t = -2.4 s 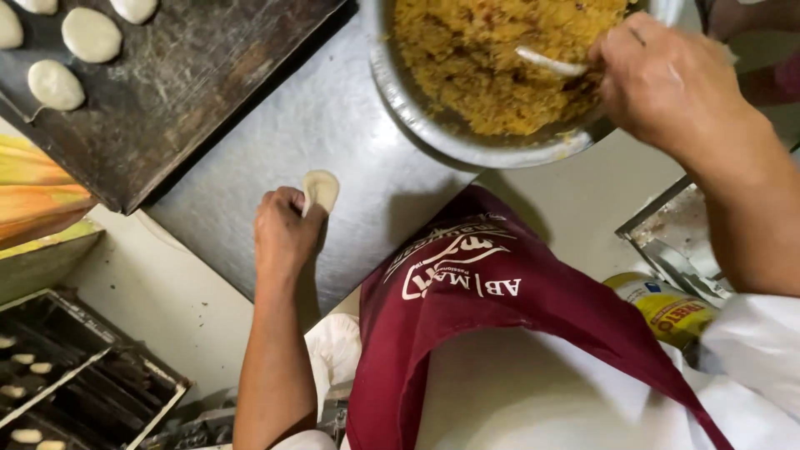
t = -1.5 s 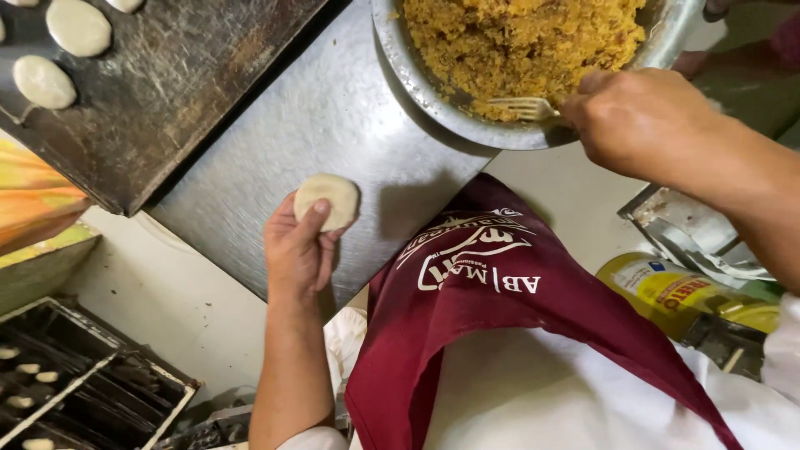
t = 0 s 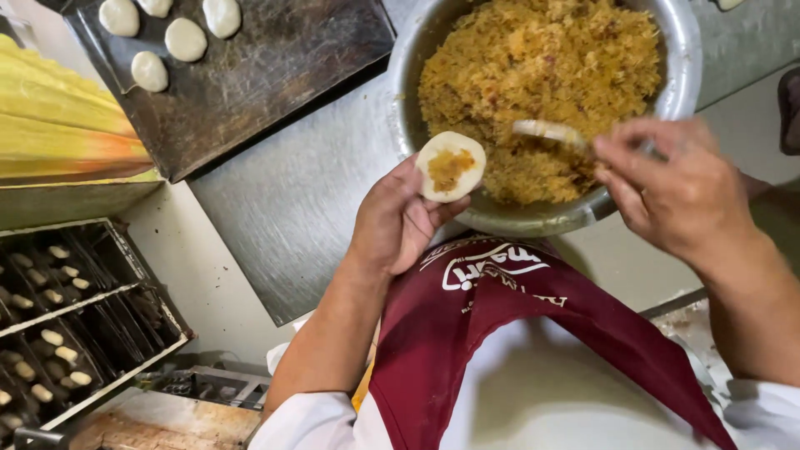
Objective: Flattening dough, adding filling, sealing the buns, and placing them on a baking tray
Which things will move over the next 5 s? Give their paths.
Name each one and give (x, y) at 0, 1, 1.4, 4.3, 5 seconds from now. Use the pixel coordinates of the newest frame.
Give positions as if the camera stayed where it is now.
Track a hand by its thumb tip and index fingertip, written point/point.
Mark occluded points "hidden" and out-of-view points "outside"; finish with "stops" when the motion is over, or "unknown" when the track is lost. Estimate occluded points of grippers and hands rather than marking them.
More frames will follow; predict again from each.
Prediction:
metal fork: (578, 141) (498, 138) stops
pale dough piece: (450, 166) (357, 220) (358, 219) hidden hidden
pale dough piece: hidden hidden hidden (301, 105) (334, 231)
left hand: (421, 175)/(445, 150) (345, 220)/(346, 226) (342, 215)/(333, 198) (237, 212)/(234, 203) (374, 280)/(363, 236)
right hand: (595, 169)/(589, 149) (353, 221)/(343, 210) (364, 216)/(329, 184) (282, 116)/(277, 90) (302, 201)/(298, 199)

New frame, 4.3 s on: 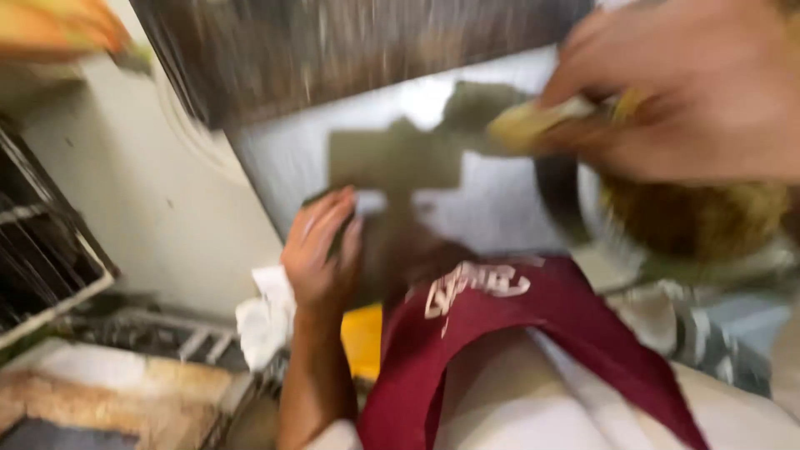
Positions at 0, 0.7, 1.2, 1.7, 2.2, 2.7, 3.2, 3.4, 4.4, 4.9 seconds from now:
metal fork: (708, 202) (708, 202) (733, 196) (692, 229) (666, 239) (700, 259) (705, 217) (737, 225) (722, 241) (715, 249)
pale dough piece: (538, 122) (421, 233) (443, 227) (449, 229) (392, 220) (448, 248) (648, 219) (630, 228) (460, 217) (447, 225)
left hand: (355, 217)/(353, 204) (455, 292)/(456, 245) (425, 236)/(409, 208) (450, 232)/(431, 209) (397, 227)/(384, 218) (450, 256)/(441, 224) (632, 218)/(638, 199) (621, 237)/(618, 199) (460, 224)/(457, 212) (442, 232)/(433, 211)
right hand: (534, 143)/(541, 106) (411, 203)/(404, 198) (738, 232)/(759, 227) (751, 268)/(718, 268) (755, 309)/(732, 298) (743, 287)/(726, 270) (748, 258)/(747, 244) (770, 242)/(796, 228) (472, 207)/(465, 202) (460, 221)/(446, 186)

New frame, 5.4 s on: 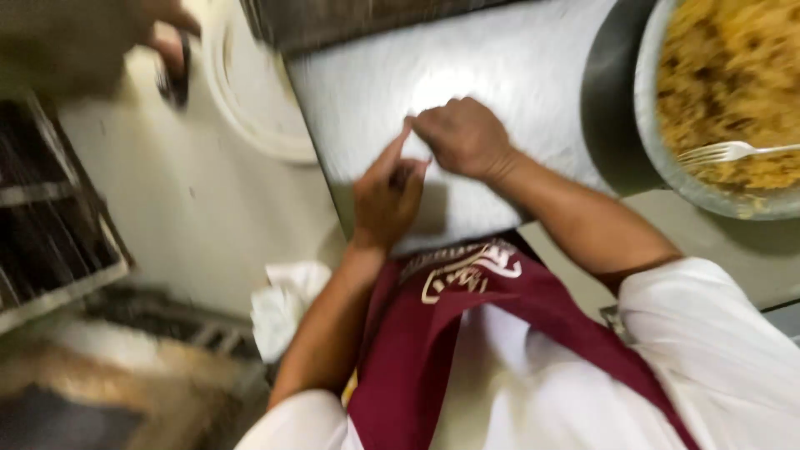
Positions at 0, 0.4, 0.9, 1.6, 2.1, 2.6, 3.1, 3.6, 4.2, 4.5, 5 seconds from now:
pale dough piece: (497, 151) (502, 161) outside stops
pale dough piece: hidden hidden hidden hidden outside outside outside outside (603, 113) (533, 132) (532, 147)
pale dough piece: hidden hidden hidden hidden hidden hidden hidden (440, 123) (412, 124) stops
pale dough piece: hidden hidden hidden hidden hidden hidden hidden (444, 80) (407, 94) stops
left hand: (424, 168)/(410, 126) (333, 176)/(327, 151) (296, 192)/(289, 171) outside outside outside outside (448, 104)/(456, 50) (519, 188)/(510, 155) (504, 167)/(520, 124) (522, 151)/(509, 148)
right hand: (420, 135)/(408, 124) (511, 171)/(500, 157) outside outside outside outside outside (622, 161)/(601, 137) (479, 101)/(472, 85) (613, 89)/(571, 71) outside

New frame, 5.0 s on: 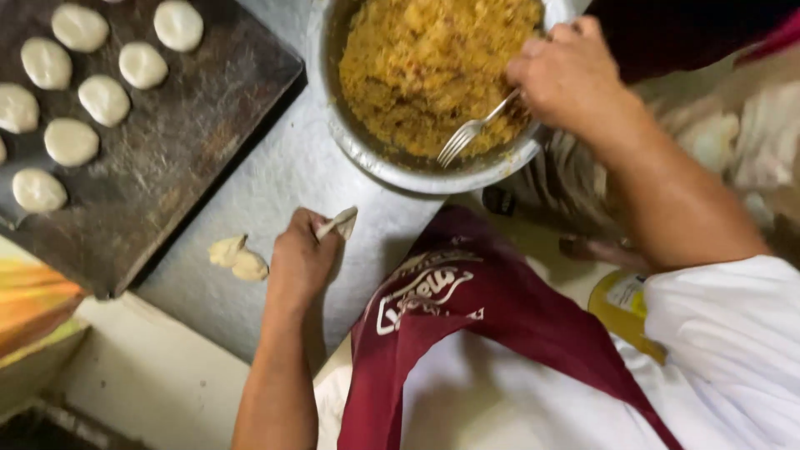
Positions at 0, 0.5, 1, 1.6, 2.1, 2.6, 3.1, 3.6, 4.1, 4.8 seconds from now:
metal fork: (492, 115) (470, 138) (461, 159) (497, 136) (475, 149) stops
pale dough piece: (338, 224) (282, 276) (303, 231) (389, 140) (310, 233) (338, 246) (342, 241) (328, 244) (311, 247) (114, 226)
pale dough piece: (226, 250) (226, 250) (226, 250) (226, 250) (226, 250) (226, 250) (226, 250) (226, 250) (226, 250) (254, 206)
left hand: (332, 233)/(322, 237) (277, 275)/(279, 262) (295, 237)/(299, 221) (373, 137)/(385, 125) (332, 266)/(292, 213) (336, 265)/(326, 241) (343, 248)/(334, 251) (300, 283)/(270, 259) (137, 355)/(121, 350) (269, 282)/(248, 260)
right hand: (522, 83)/(522, 83) (527, 168)/(495, 150) (493, 166)/(482, 166) (544, 144)/(519, 141) (332, 263)/(308, 242) (349, 249)/(341, 233) (348, 236)/(320, 219) (282, 285)/(300, 251) (310, 262)/(298, 252) (248, 185)/(254, 175)

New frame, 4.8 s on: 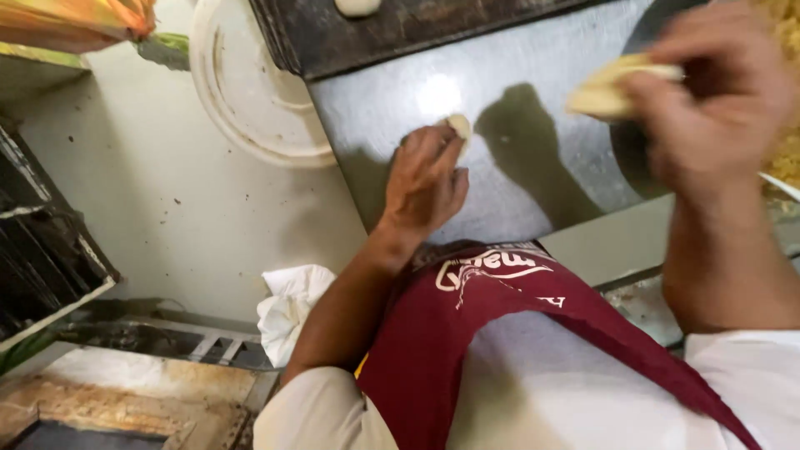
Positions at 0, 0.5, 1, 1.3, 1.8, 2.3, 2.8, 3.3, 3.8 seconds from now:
metal fork: (782, 186) (782, 186) (782, 186) (729, 167) (740, 139) (757, 155) (752, 188) (768, 171) (754, 157)
pale dough piece: (456, 130) (561, 166) (582, 177) (561, 176) (527, 178) (522, 171) (614, 166) (751, 122) (626, 194)
pale dough piece: (615, 90) (479, 137) stops
left hand: (458, 165)/(461, 130) (558, 203)/(568, 170) (567, 197)/(568, 165) (574, 172)/(540, 180) (533, 169)/(530, 167) (533, 182)/(524, 156) (626, 163)/(617, 153) (773, 122)/(748, 104) (631, 191)/(617, 154)
right hand: (625, 62)/(661, 58) (625, 129)/(599, 118) (695, 196)/(678, 187) (770, 187)/(769, 199) outside/(777, 146) outside outside outside (679, 205)/(672, 189)

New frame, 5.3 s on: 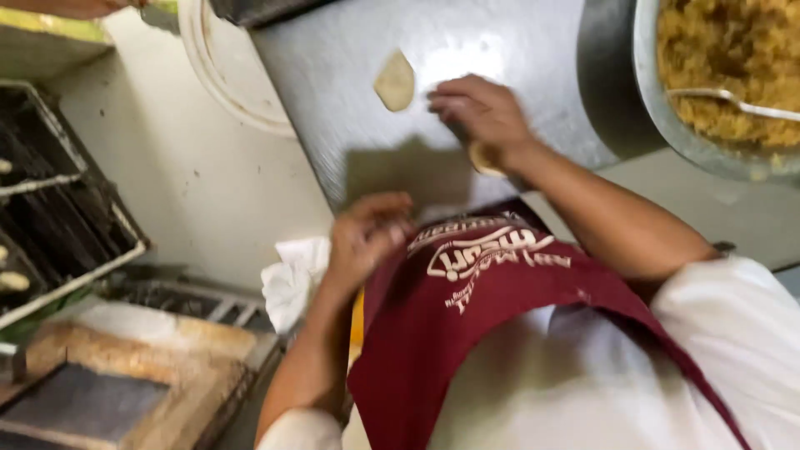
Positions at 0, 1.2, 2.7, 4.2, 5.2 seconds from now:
metal fork: (750, 108) (750, 108) (727, 162) outside (742, 128)
pale dough piece: (485, 157) hidden outside outside hidden
pale dough piece: (395, 81) (395, 81) (363, 160) outside (524, 153)
left hand: (398, 236)/(404, 204) (417, 132)/(413, 105) (343, 154)/(349, 151) (707, 32)/(728, 22) (526, 158)/(521, 154)
right hand: (450, 132)/(435, 115) (475, 82)/(483, 81) outside/(798, 208) outside (538, 149)/(526, 145)

